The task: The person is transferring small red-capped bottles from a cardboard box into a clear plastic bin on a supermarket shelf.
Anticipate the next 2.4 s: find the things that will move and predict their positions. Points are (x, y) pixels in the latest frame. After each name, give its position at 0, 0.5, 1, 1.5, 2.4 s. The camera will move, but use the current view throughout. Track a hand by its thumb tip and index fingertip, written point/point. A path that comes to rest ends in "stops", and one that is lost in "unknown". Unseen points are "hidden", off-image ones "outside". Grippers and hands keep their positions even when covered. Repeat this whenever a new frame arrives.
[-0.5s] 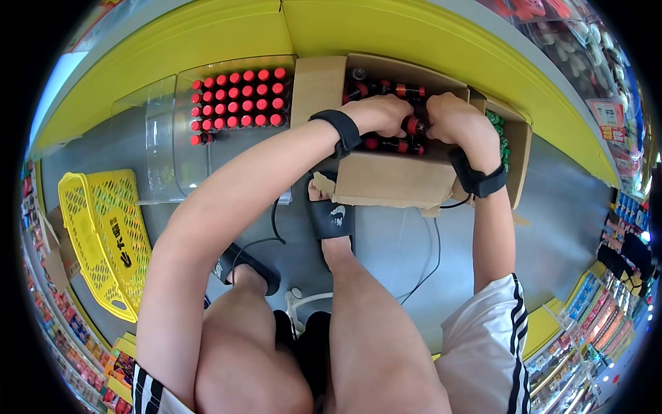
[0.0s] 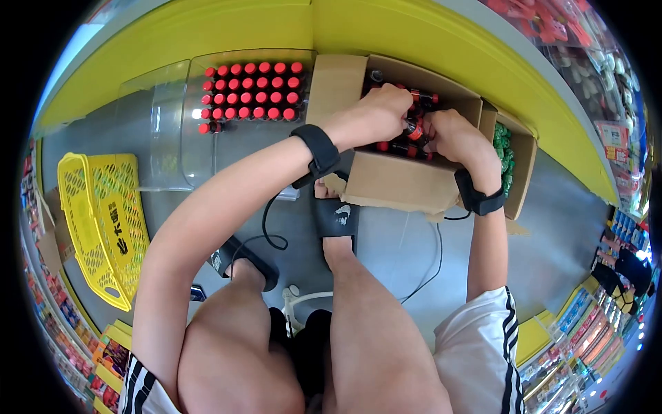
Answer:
small red-capped cola bottle: (415, 127) (398, 118) (419, 108) (416, 123) (317, 113)
left hand: (405, 128)/(400, 117) (397, 128)/(395, 114) (396, 126)/(401, 108) (394, 127)/(397, 108) (283, 124)/(289, 102)
right hand: (430, 146)/(430, 132) (402, 135)/(405, 120) (416, 121)/(419, 96) (429, 128)/(432, 114) (344, 121)/(350, 100)

